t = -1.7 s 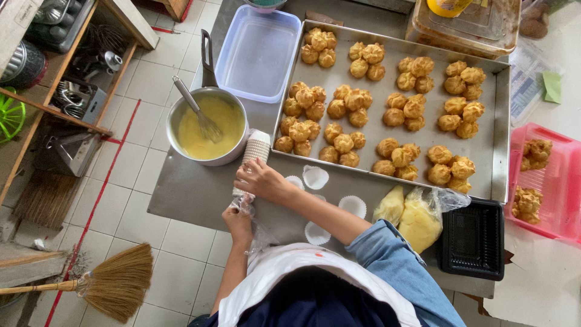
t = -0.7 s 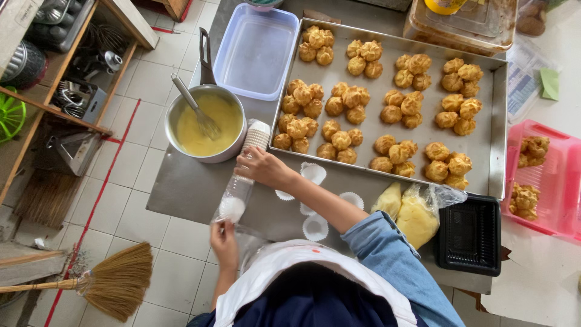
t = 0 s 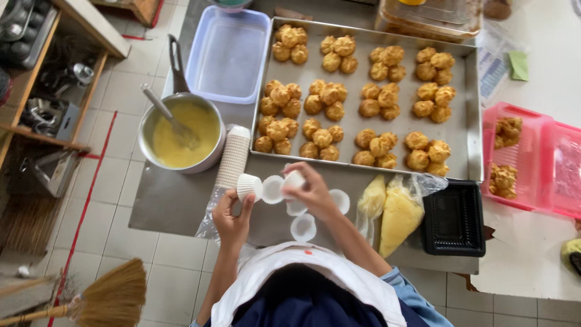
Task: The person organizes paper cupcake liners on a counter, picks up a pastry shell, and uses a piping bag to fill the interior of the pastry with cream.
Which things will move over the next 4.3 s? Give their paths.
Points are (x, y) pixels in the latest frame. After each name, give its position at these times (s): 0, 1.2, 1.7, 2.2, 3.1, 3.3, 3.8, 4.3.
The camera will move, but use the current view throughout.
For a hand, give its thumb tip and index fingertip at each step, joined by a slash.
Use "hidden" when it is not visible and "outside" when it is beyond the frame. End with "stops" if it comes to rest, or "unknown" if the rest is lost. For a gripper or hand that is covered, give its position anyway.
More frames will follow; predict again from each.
bunch of white paper liners: (293, 182) (325, 193) (342, 196) (315, 194) (332, 196) (299, 197) (325, 191) (326, 206)
short stack of cream-white paper liners: (249, 187) (274, 206) stops
white paper liner: hidden hidden hidden hidden hidden hidden (304, 200) (278, 169)
left hand: (253, 194)/(248, 194) (316, 202)/(306, 171) (309, 195)/(307, 174) (305, 195)/(295, 171) (290, 195)/(283, 179) (296, 198)/(288, 181) (302, 200)/(298, 188) (302, 202)/(284, 174)
right hand: (286, 188)/(286, 172) (328, 202)/(333, 184) (338, 203)/(349, 181) (335, 193)/(329, 185) (336, 204)/(343, 174) (328, 208)/(346, 173) (328, 207)/(321, 194) (333, 210)/(326, 201)

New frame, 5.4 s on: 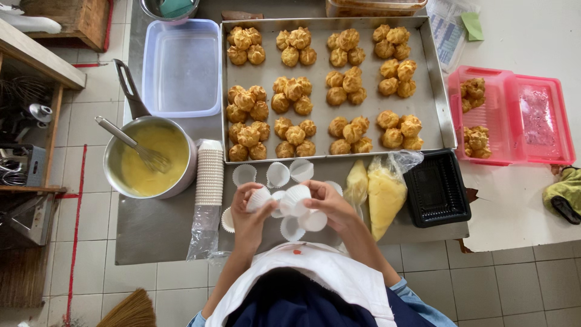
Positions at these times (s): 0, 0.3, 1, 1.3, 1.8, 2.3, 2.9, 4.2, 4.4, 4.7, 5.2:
bunch of white paper liners: (297, 199) (295, 201) (308, 196) (304, 199) (316, 186) (329, 186) (304, 190) (306, 190) (318, 183) (329, 182) (313, 188)
white paper liner: (258, 199) (260, 165) (260, 165) (260, 165) (260, 165) (260, 165) hidden hidden hidden hidden hidden
white paper liner: hidden hidden (266, 210) (261, 227) stops
white paper liner: hidden hidden hidden hidden (284, 205) (256, 194) (277, 173) stops
white paper liner: hidden hidden hidden hidden hidden hidden hidden hidden (251, 189) (218, 177) (239, 173)
left hand: (277, 203)/(263, 186) (284, 211)/(288, 212) (269, 198)/(252, 187) (279, 200)/(283, 181) (272, 208)/(268, 183) (262, 188)/(250, 168) (304, 203)/(303, 176) (306, 203)/(296, 176) (266, 194)/(250, 177) (232, 180)/(222, 176) (270, 192)/(261, 175)
right hand: (302, 204)/(293, 187) (301, 207)/(296, 176) (319, 200)/(308, 175) (318, 206)/(306, 177) (327, 200)/(318, 172) (332, 180)/(337, 154) (310, 200)/(321, 153) (317, 195)/(314, 162) (327, 188)/(327, 160) (332, 186)/(336, 160) (320, 190)/(320, 169)

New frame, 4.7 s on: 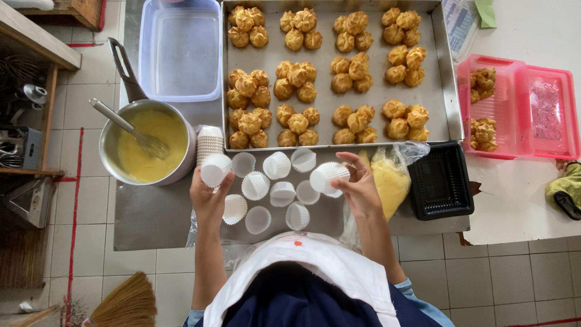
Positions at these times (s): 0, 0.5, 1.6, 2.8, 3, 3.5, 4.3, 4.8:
bunch of white paper liners: (330, 178) (313, 183) (312, 196) (297, 198) (301, 196) (294, 195) (313, 194) (328, 190)
white paper liner: (216, 170) (238, 167) stops
left hand: (230, 173)/(220, 168) (269, 187)/(260, 169) (303, 207)/(303, 182) (290, 204)/(280, 181) (295, 201)/(293, 190) (294, 208)/(281, 207) (292, 194)/(294, 178) (281, 197)/(270, 173)
right hand: (333, 182)/(338, 154) (320, 185)/(321, 163) (317, 198)/(316, 172) (304, 205)/(301, 178) (305, 205)/(306, 178) (307, 208)/(305, 178) (321, 198)/(318, 169) (337, 193)/(336, 167)

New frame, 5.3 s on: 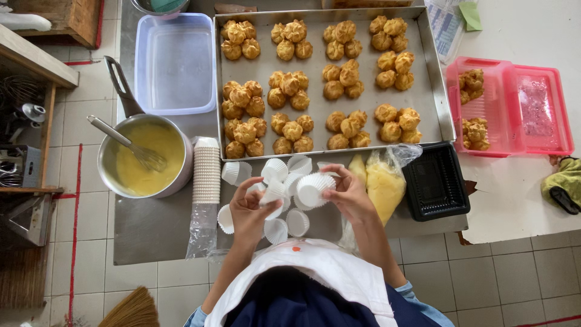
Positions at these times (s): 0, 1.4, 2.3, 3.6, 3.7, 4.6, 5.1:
small piping bag of cream: (358, 168) (358, 168) (358, 168) (363, 169) (362, 170) (314, 170) (305, 168)
bunch of white paper liners: (315, 189) (313, 190) (333, 181) hidden hidden hidden hidden
left hand: (281, 201)/(265, 177) (269, 197)/(268, 197) (268, 193)/(258, 192) (291, 196)/(283, 196) (295, 197)/(288, 197) (306, 172)/(309, 157) (314, 182)/(302, 150)
right hand: (324, 192)/(322, 168) (321, 194)/(319, 193) (335, 186)/(342, 184) (342, 196)/(363, 173) (348, 192)/(364, 170) (345, 203)/(353, 177) (313, 205)/(303, 209)

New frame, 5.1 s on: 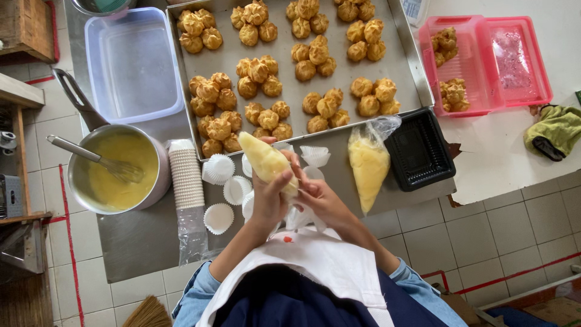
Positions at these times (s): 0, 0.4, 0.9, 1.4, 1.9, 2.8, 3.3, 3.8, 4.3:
small piping bag of cream: (267, 162) (281, 180) (308, 195) (311, 192) (307, 192) (294, 196) (288, 196) (274, 190) (247, 187)
left hand: (289, 171)/(273, 140) (306, 196)/(293, 165) (317, 224)/(324, 197) (318, 221)/(325, 197) (319, 221)/(323, 194) (310, 225)/(312, 197) (306, 223)/(307, 194) (295, 214)/(291, 187) (272, 210)/(267, 183)
right hand: (296, 193)/(288, 197) (303, 207)/(290, 190) (337, 164)/(316, 161) (331, 171)/(322, 161) (361, 159)/(350, 162) (480, 313)/(341, 307) (484, 250)/(347, 232) (448, 166)/(333, 148) (337, 229)/(330, 225)

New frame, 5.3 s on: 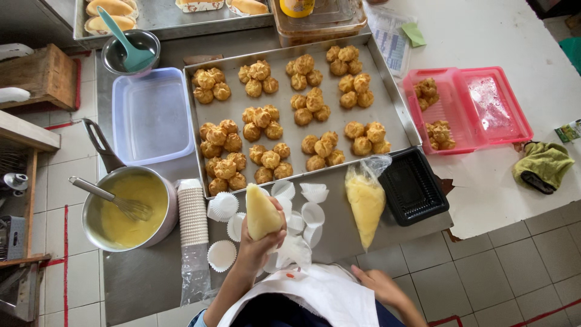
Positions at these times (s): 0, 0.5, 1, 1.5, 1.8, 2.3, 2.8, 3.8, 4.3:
small piping bag of cream: (261, 213) (288, 186) (332, 186) (351, 197) (361, 195) (360, 230) (351, 190) (463, 153) (486, 149)
pink plastic container with pastries: (438, 111) (438, 111) (438, 111) (438, 111) (438, 111) (438, 111) (438, 111) (448, 93) (460, 92)
left hand: (286, 234)/(281, 207) (292, 180)/(297, 183) (330, 194)/(335, 169) (339, 208)/(339, 187) (363, 212)/(362, 176) (365, 230)/(371, 217) (360, 183)/(369, 158) (316, 170)/(315, 148) (274, 182)/(270, 162)
right hand: (352, 276)/(353, 286) (296, 236)/(303, 210) (354, 212)/(360, 170) (375, 183)/(349, 188) (325, 199)/(316, 189) (327, 205)/(321, 193) (360, 177)/(348, 151) (459, 120)/(458, 129) (486, 109)/(484, 113)

